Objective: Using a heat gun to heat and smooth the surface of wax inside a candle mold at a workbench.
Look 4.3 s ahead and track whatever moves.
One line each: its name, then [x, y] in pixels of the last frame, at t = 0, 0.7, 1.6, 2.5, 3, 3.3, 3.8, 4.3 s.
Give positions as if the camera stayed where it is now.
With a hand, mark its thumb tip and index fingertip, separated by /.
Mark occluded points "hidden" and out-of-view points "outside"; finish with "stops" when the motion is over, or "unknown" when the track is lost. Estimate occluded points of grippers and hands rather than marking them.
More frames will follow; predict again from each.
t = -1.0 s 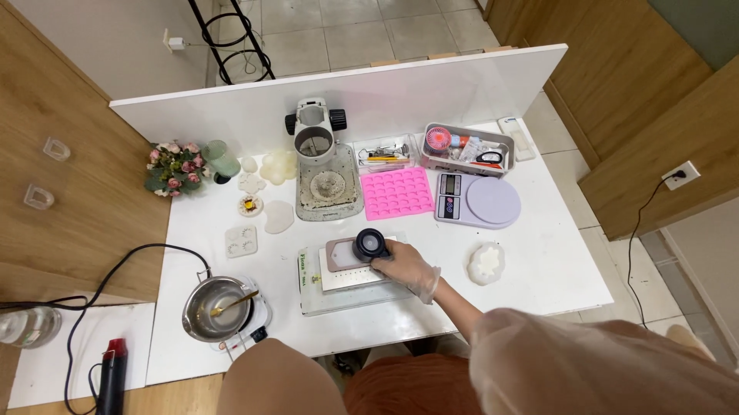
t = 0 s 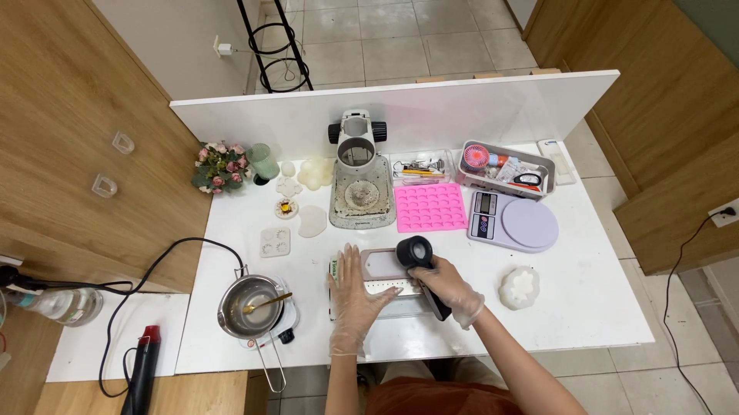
black handheld blower with round head: [419, 265] [411, 266] [405, 258] [408, 255] [405, 260] [404, 260] [407, 257] [410, 261]
left hand: [402, 295]/[355, 248] [400, 279]/[365, 253] [401, 276]/[359, 261] [399, 278]/[366, 261] stops

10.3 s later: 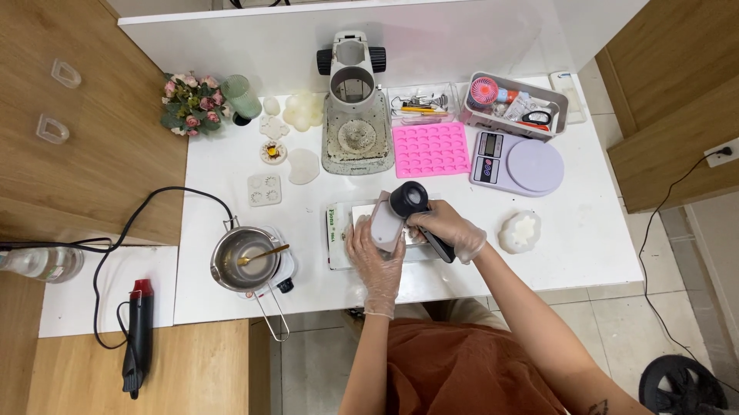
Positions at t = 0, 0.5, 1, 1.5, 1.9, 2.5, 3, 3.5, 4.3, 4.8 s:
right hand: [407, 220]/[407, 226] [408, 235]/[404, 229] [410, 231]/[409, 231] [412, 224]/[409, 228] [407, 228]/[407, 230] stops

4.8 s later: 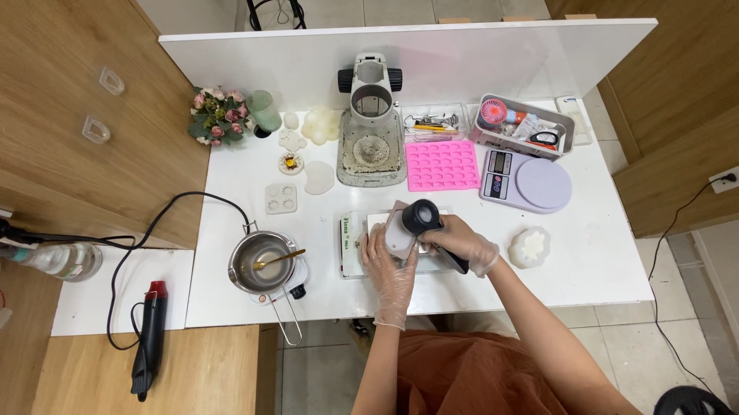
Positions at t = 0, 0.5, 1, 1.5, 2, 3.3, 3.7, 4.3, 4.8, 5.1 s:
black handheld blower with round head: [427, 228] [426, 234] [433, 218] [428, 230] [425, 230] hidden hidden [323, 241] [363, 206] [376, 198]
rectangular pinkish mold with oval wax: [400, 231] [402, 228] [404, 229] [403, 227] [397, 232] hidden hidden [303, 231] [347, 200] [359, 194]

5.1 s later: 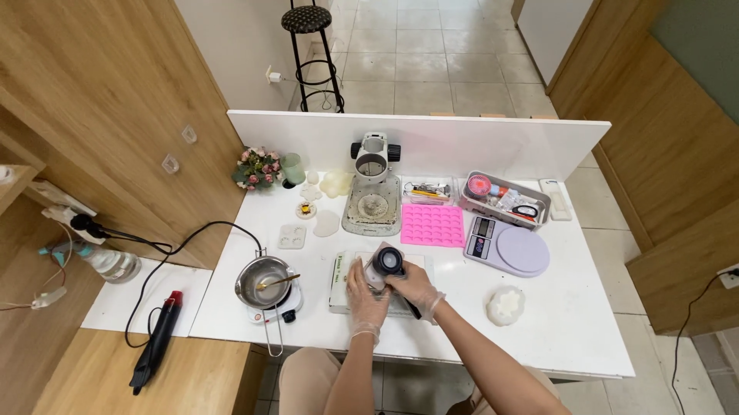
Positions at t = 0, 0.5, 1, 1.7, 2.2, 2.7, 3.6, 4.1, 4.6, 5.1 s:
black handheld blower with round head: [393, 271] [413, 302] [412, 301] [419, 293] [416, 305] stops
rectangular pinkish mold with oval wax: [379, 266] [396, 302] [391, 305] [399, 297] [398, 300] [400, 302] [400, 300] stops
left hand: [390, 289]/[357, 257] [412, 320]/[374, 293] [405, 324]/[370, 298] [412, 317]/[378, 290] [414, 322]/[380, 292] [414, 324]/[376, 291] [415, 316]/[374, 289] stops
right hand: [387, 278]/[391, 268] [406, 308]/[408, 300] [404, 309]/[406, 308] [413, 300]/[415, 298] [411, 313]/[412, 304] [413, 315]/[417, 304] [416, 311]/[416, 307] [415, 315]/[418, 300] stops

